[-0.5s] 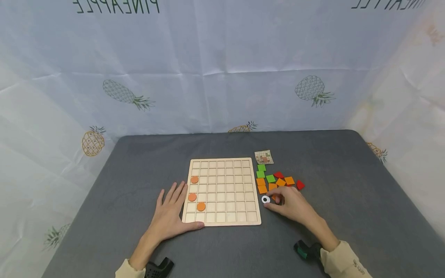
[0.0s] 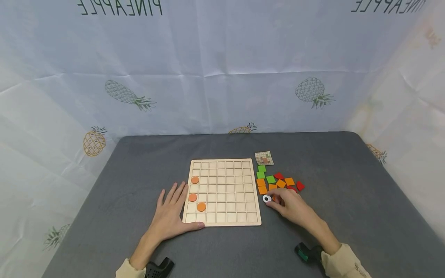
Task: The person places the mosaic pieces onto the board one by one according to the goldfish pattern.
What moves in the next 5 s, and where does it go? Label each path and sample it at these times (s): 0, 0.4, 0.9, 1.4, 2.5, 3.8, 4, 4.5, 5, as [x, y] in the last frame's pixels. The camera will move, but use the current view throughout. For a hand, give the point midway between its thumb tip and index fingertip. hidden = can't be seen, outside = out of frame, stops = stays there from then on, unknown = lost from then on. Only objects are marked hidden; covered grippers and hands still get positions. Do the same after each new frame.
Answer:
round white eye piece: [267, 198] [266, 195] [256, 193] [241, 194] [208, 194] [210, 193] [210, 193] [211, 190] [212, 195]
right hand: [267, 203] [266, 200] [255, 198] [239, 200] [205, 197] [207, 197] [207, 196] [208, 194] [210, 200]

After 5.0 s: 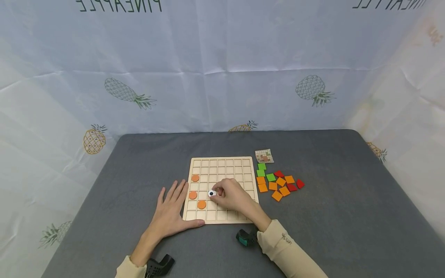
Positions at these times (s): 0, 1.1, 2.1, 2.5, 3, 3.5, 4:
right hand: [210, 198] [210, 198] [217, 190] [242, 184] [285, 181] [300, 185] [304, 189]

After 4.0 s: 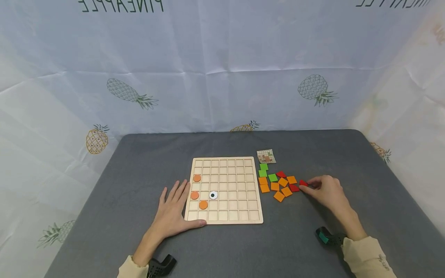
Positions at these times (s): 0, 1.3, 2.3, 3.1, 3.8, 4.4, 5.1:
red quarter-circle piece: [303, 184] [277, 180] [216, 201] [215, 204] stops
right hand: [306, 189] [278, 185] [216, 207] [214, 210] [213, 208] [219, 205] [255, 197]

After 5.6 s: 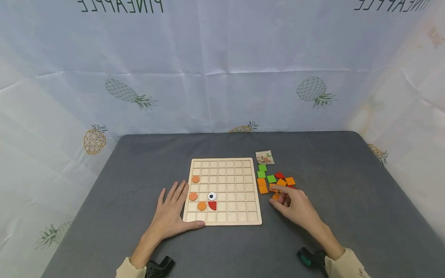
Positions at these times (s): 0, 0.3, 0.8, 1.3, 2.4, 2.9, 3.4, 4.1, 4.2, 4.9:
orange square piece: [277, 198] [278, 198] [278, 197] [278, 198] [277, 193] [262, 186] [231, 185] [214, 186] stops
right hand: [271, 198] [277, 198] [279, 201] [280, 203] [278, 196] [263, 188] [231, 189] [213, 189] stops

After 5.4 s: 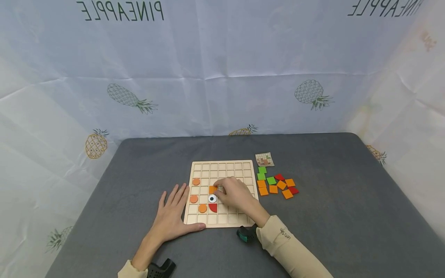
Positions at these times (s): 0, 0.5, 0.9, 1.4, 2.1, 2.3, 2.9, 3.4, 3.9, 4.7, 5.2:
red quarter-circle piece: [280, 177] [280, 177] [280, 177] [280, 177] [281, 175] [282, 173] [282, 174] [278, 173] [278, 173] [274, 173] [264, 174]
right hand: [212, 192] [220, 188] [245, 179] [272, 176] [279, 177] [283, 175] [285, 180] [280, 175] [279, 175] [272, 176] [261, 178]

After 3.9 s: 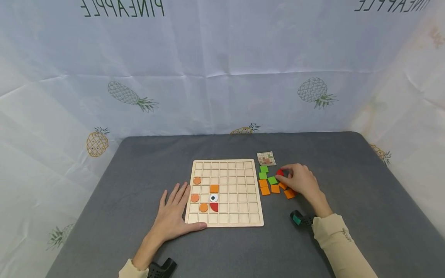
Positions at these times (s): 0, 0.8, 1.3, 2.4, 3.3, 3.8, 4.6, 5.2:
red quarter-circle piece: [280, 173] [276, 173] [266, 174] [232, 178] [217, 180] stops
right hand: [281, 174] [274, 176] [263, 177] [229, 181] [214, 182] [213, 182] [215, 182] [233, 182]

